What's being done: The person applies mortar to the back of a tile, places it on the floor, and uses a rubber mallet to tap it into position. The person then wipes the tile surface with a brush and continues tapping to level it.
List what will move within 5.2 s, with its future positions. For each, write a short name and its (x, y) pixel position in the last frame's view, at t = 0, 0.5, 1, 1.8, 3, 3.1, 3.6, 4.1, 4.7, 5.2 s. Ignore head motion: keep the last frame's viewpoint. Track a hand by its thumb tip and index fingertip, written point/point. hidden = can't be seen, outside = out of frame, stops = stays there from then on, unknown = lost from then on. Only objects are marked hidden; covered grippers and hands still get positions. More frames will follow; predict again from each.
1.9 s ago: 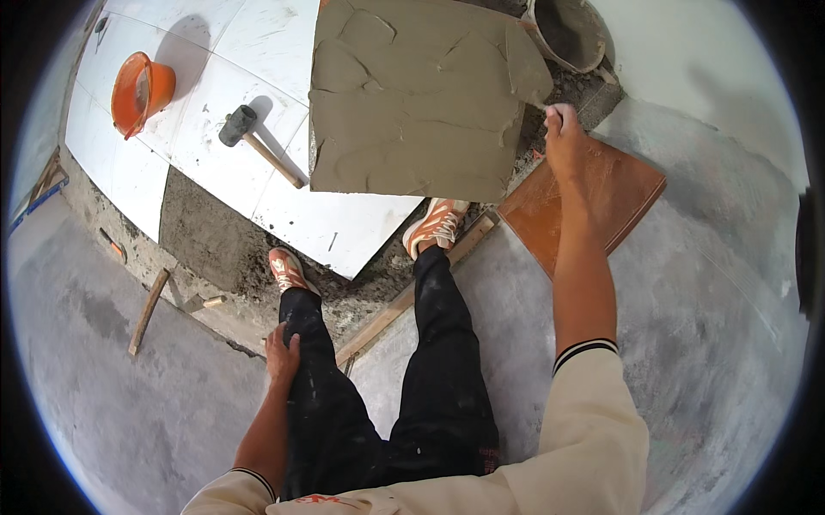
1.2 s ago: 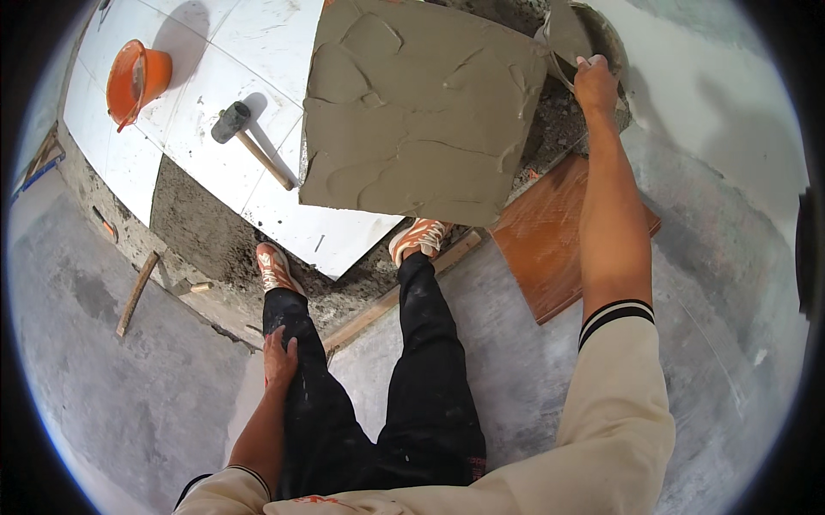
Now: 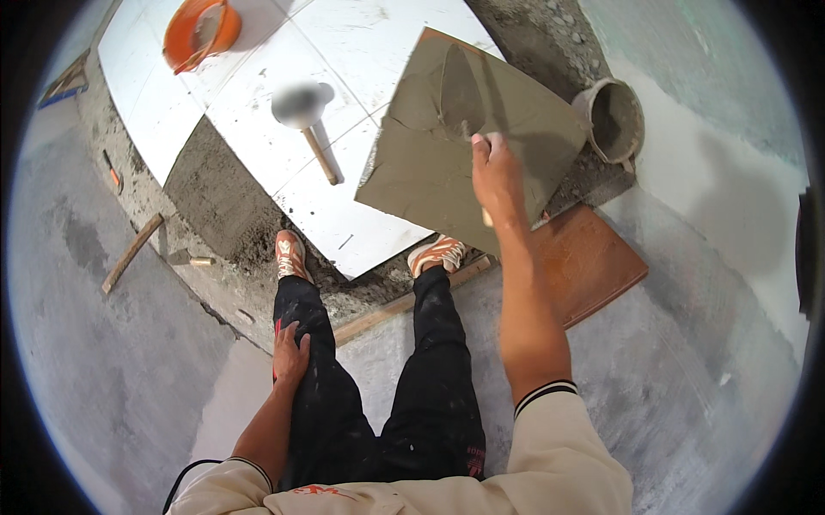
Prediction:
pointed trowel with wooden handle: (464, 113) (512, 87) (433, 140) (424, 220) (372, 220) (384, 194) (500, 55) (470, 70) (610, 158) (555, 250)
right hand: (476, 136)/(479, 146) (520, 99)/(530, 110) (443, 166)/(452, 168) (434, 248)/(442, 243) (390, 232)/(380, 238) (400, 207)/(390, 213) (505, 58)/(499, 63) (483, 91)/(498, 94) (614, 170)/(619, 180) (559, 256)/(555, 260)

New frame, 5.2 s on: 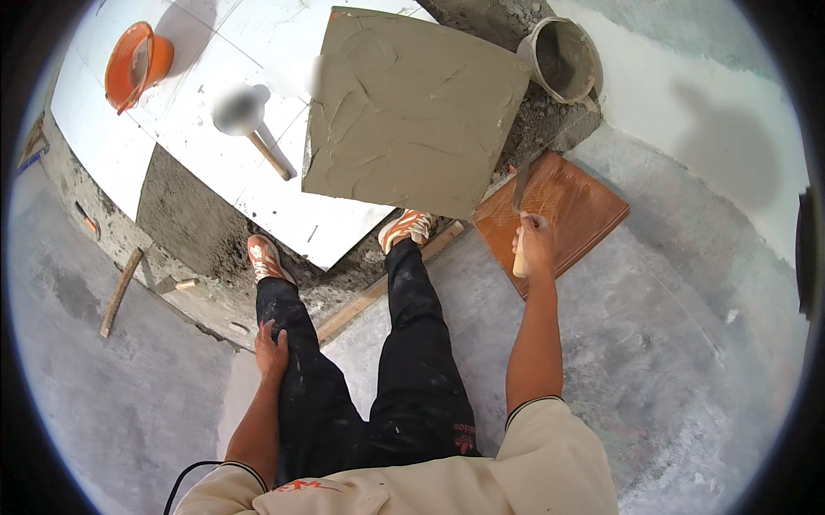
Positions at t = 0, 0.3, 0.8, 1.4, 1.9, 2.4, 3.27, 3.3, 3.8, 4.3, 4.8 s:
large white tile with mortar-coated back: (412, 113) (412, 113) (412, 113) (405, 115) (378, 206) (275, 443) (314, 500) (303, 503) outside hidden outside
pointed trowel with wooden handle: (521, 203) (560, 115) (545, 74) stops
left hand: (282, 333)/(271, 321) (269, 304)/(260, 297) (268, 127)/(269, 124) (321, 88)/(336, 89) (235, 219)/(269, 206) (107, 403)/(123, 389) (155, 489)/(178, 487) (150, 487)/(173, 485) unknown
right hand: (527, 209)/(524, 213) (563, 130)/(567, 128) (520, 150)/(512, 145) (517, 139)/(516, 132) (576, 212)/(566, 190) (562, 509)/(563, 459) outside/(533, 490) outside/(520, 504) unknown

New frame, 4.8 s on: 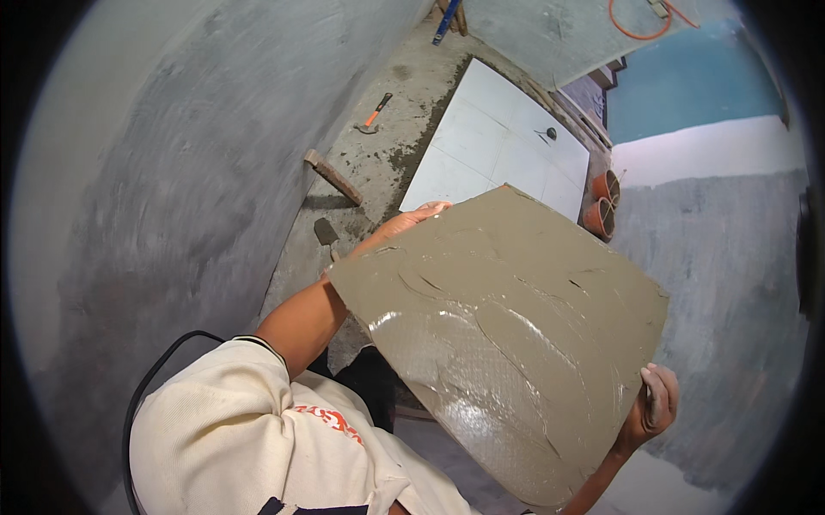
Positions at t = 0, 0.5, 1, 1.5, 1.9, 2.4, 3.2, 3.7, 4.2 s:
large white tile with mortar-coated back: (509, 335) (500, 265) (444, 240) (411, 283) (414, 273) (412, 266) stops
left hand: (440, 203)/(455, 206) (418, 228)/(430, 223) (389, 269)/(385, 272) (369, 268)/(363, 267) (377, 259)/(372, 255) (375, 253)/(368, 249) (375, 249)/(367, 245) (372, 249)/(368, 245) (376, 251)/(373, 249)
right hand: (639, 376)/(648, 371) (617, 263)/(622, 252) (506, 245)/(512, 245) (450, 298)/(454, 302) (450, 292)/(455, 294) (449, 281)/(453, 284) (447, 278)/(453, 282) (455, 277)/(459, 279) (452, 288)/(456, 289)

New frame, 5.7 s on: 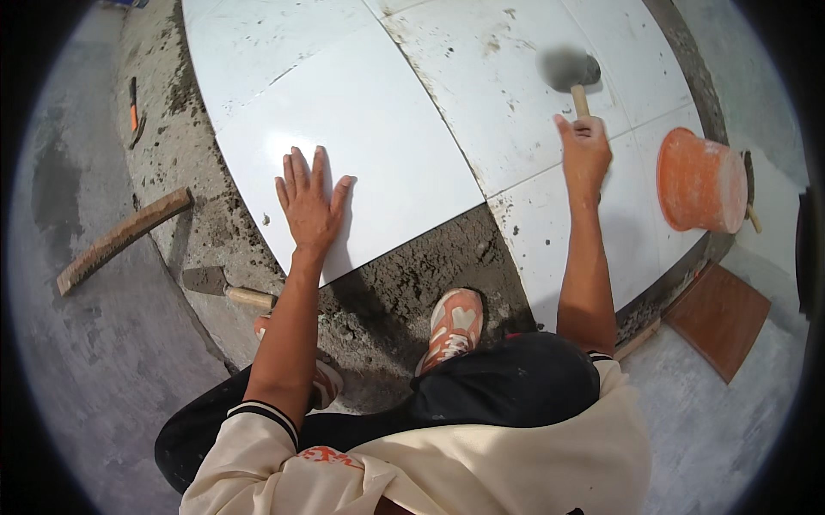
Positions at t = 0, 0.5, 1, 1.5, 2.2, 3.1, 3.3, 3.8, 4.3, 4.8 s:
rubber mallet with wooden handle: (576, 88) (581, 86) (378, 89) (317, 102) (309, 95) (319, 102) (319, 135) (312, 117) (301, 117) (307, 75)
left hand: (350, 180)/(316, 150) (357, 174)/(321, 146) (356, 183)/(325, 156) (358, 182)/(323, 155) (365, 197)/(331, 172) (375, 204)/(341, 180) (380, 212)/(344, 187) (381, 216)/(343, 189) (380, 215)/(342, 189) (358, 176)/(317, 154)
right hand: (554, 120)/(571, 124) (581, 137)/(593, 136) (423, 145)/(437, 142) (363, 146)/(374, 137) (353, 147)/(364, 139) (369, 154)/(383, 151) (374, 170)/(384, 164) (348, 166)/(363, 158) (351, 163)/(368, 155) (339, 143)/(356, 142)

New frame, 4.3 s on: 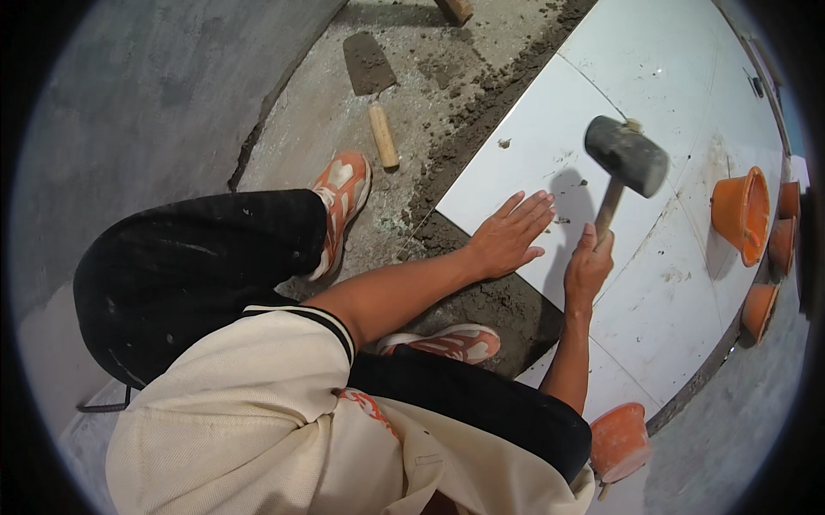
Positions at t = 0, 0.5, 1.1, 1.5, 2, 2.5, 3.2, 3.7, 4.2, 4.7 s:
rubber mallet with wooden handle: (620, 174) (661, 190) (631, 174) (606, 191) (637, 205) (637, 188) (574, 236) (566, 263) (567, 272) (611, 233)
left hand: (541, 252)/(551, 210) (568, 224)/(574, 176) (562, 224)/(572, 174) (565, 168)/(572, 127) (558, 159)/(566, 119) stops
right hand: (588, 225)/(590, 229) (610, 219)/(604, 223) (592, 209)/(594, 218) (574, 241)/(581, 247) (601, 235)/(602, 245) (593, 229)/(592, 243) (543, 291)/(549, 297) (524, 309)/(529, 316) (531, 311)/(538, 316) (575, 276)/(582, 281)

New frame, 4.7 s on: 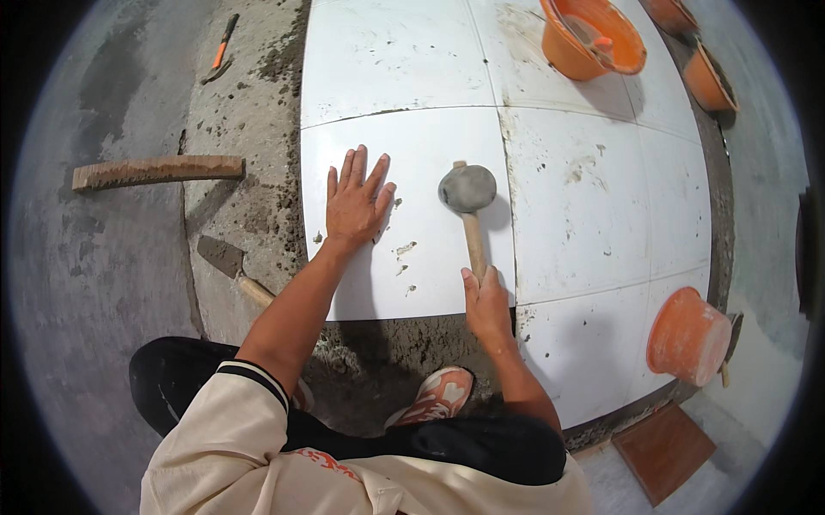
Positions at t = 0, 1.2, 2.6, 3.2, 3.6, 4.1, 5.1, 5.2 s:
rubber mallet with wooden handle: (469, 206) (467, 200) (404, 180) (461, 204) (463, 197) (435, 185) (486, 270) (488, 272)
left hand: (390, 186)/(384, 155) (448, 320)/(454, 264) (451, 317)/(453, 269) (335, 146)/(313, 126) (340, 146)/(319, 126) (349, 157)/(328, 136) (443, 169)/(430, 139) (458, 158)/(448, 128)
right hand: (466, 272)/(485, 266) (487, 186)/(492, 179) (430, 231)/(449, 232) (459, 270)/(463, 275) (442, 261)/(453, 255) (441, 246)/(460, 238) (464, 318)/(476, 320) (465, 321)/(476, 322)

